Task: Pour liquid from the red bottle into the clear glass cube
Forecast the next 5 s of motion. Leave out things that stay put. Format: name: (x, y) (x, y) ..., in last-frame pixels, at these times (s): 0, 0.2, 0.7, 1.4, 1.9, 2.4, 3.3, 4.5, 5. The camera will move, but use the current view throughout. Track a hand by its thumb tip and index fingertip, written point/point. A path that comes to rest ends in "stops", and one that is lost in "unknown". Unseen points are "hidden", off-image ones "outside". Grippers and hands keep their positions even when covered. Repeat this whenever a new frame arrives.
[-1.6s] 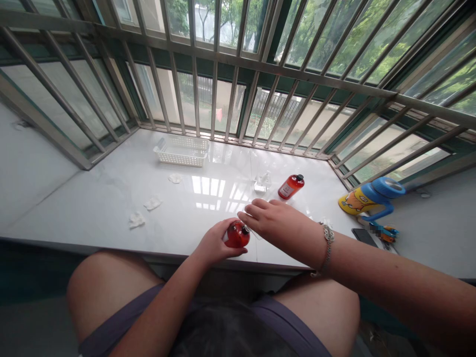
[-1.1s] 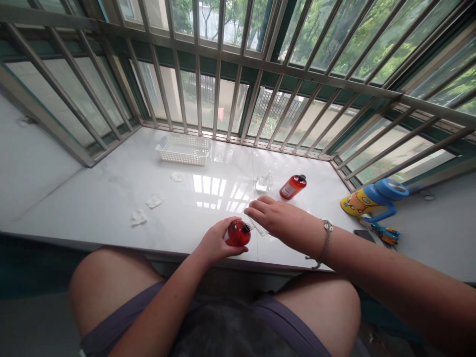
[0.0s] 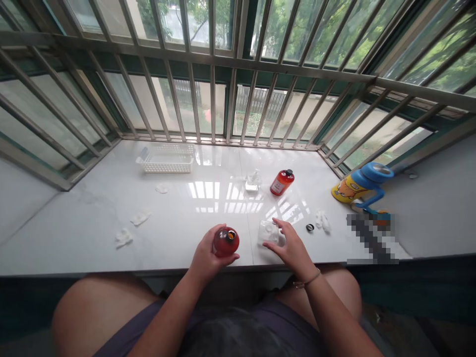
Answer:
black bottle cap: (310, 228) (310, 228) (310, 228) (293, 229) (282, 233) (277, 227) (277, 227) (225, 232) (227, 233)
left hand: (235, 254)/(224, 226) (236, 251)/(224, 225) (234, 248)/(221, 224) (236, 253)/(215, 226) (271, 268)/(277, 240) (267, 264)/(272, 236) (265, 262)/(271, 236) (232, 263)/(233, 256) (230, 245)/(221, 221)
right hand: (265, 241)/(272, 220) (269, 241)/(278, 219) (308, 231)/(312, 223) (293, 233)/(289, 224) (284, 237)/(277, 228) (278, 232)/(276, 218) (278, 233)/(280, 220) (230, 239)/(232, 221) (226, 246)/(236, 223)

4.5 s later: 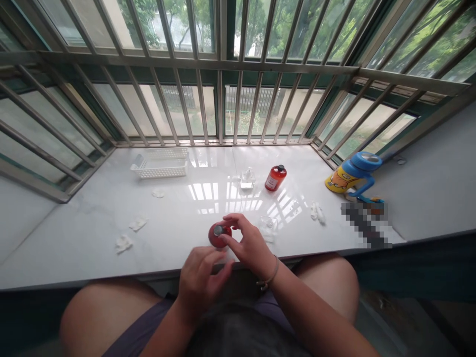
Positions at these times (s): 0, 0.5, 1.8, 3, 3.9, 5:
red bottle: (219, 235) (220, 235) (221, 236) (221, 235) (241, 205) (241, 207)
black bottle cap: (219, 230) (221, 231) (221, 231) (222, 231) (240, 198) (241, 197)
white translucent cap: (321, 215) (321, 215) (321, 215) (321, 215) (321, 214) (295, 227)
left hand: (227, 259)/(227, 252) (225, 243)/(215, 220) (225, 242)/(215, 222) (227, 243)/(217, 223) (247, 210)/(240, 196) (271, 252)/(277, 235)
right hand: (224, 237)/(224, 220) (221, 244)/(229, 221) (225, 241)/(230, 217) (222, 241)/(226, 223) (315, 214)/(322, 211) (291, 231)/(285, 223)

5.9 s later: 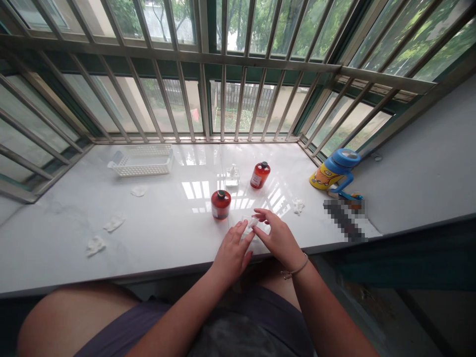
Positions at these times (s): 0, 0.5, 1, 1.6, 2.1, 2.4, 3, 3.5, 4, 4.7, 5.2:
red bottle: (221, 205) (221, 205) (221, 205) (221, 205) (221, 205) (221, 205) (221, 205) (221, 205) (220, 203) (234, 197) (234, 197)
clear glass cube bottle: (251, 231) (251, 231) (252, 231) (252, 231) (252, 230) (252, 230) (253, 230) (251, 230) (267, 209) (254, 218) (246, 234)
black bottle cap: (221, 194) (221, 194) (221, 194) (221, 194) (221, 194) (221, 194) (221, 194) (221, 194) (221, 195) (235, 187) (235, 187)
white translucent cap: (254, 223) (253, 224) (253, 223) (253, 223) (253, 222) (253, 223) (253, 223) (253, 222) (272, 200) (259, 209) (249, 225)
left hand: (248, 250)/(256, 231) (246, 250)/(256, 231) (247, 250)/(255, 233) (247, 249)/(256, 232) (246, 249)/(256, 232) (247, 249)/(256, 232) (246, 249)/(256, 232) (248, 253)/(256, 233) (223, 214)/(210, 202) (257, 230)/(247, 210) (252, 241)/(249, 218)
right hand: (256, 226)/(254, 210) (257, 229)/(258, 209) (262, 229)/(265, 206) (260, 229)/(266, 207) (253, 227)/(259, 207) (253, 226)/(260, 207) (260, 229)/(263, 208) (252, 225)/(258, 208) (271, 203)/(275, 196) (259, 212)/(261, 205) (251, 230)/(250, 218)

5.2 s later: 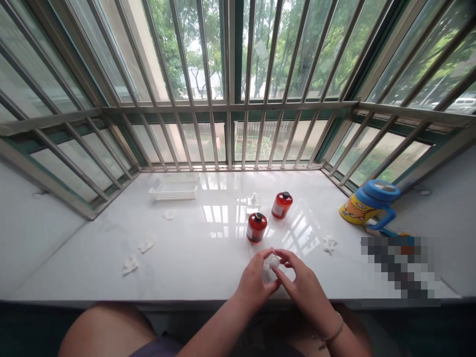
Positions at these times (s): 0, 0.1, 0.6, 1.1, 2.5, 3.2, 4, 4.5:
clear glass cube bottle: (271, 270) (270, 269) (271, 268) (272, 269) (275, 264) (292, 239) (291, 232) (291, 232)
white translucent cap: (274, 262) (274, 261) (274, 262) (275, 262) (279, 252) (296, 230) (296, 225) (296, 222)
left hand: (277, 279)/(273, 251) (277, 280)/(272, 251) (277, 281)/(270, 249) (275, 281)/(269, 249) (282, 284)/(274, 257) (301, 323)/(297, 311) outside (232, 353)/outside
right hand: (276, 267)/(274, 252) (276, 266)/(275, 252) (275, 266)/(277, 249) (270, 263)/(277, 254) (278, 256)/(285, 248) (292, 231)/(298, 226) (258, 196)/(257, 190) (282, 194)/(280, 190)

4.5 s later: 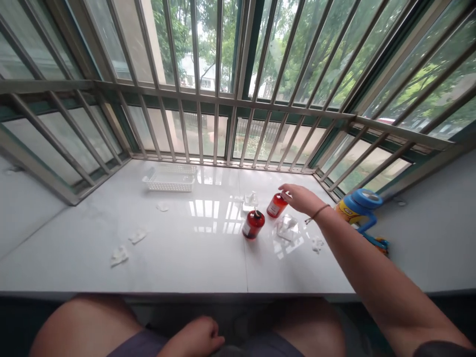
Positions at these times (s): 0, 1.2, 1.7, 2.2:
clear glass cube bottle: (286, 230) (259, 268) stops
white translucent cap: (292, 222) (260, 261) stops
left hand: (223, 344)/(216, 349) (255, 278)/(253, 249) stops
right hand: (281, 194)/(279, 191) (259, 271)/(263, 246) (262, 272)/(272, 245) (260, 264)/(268, 251)

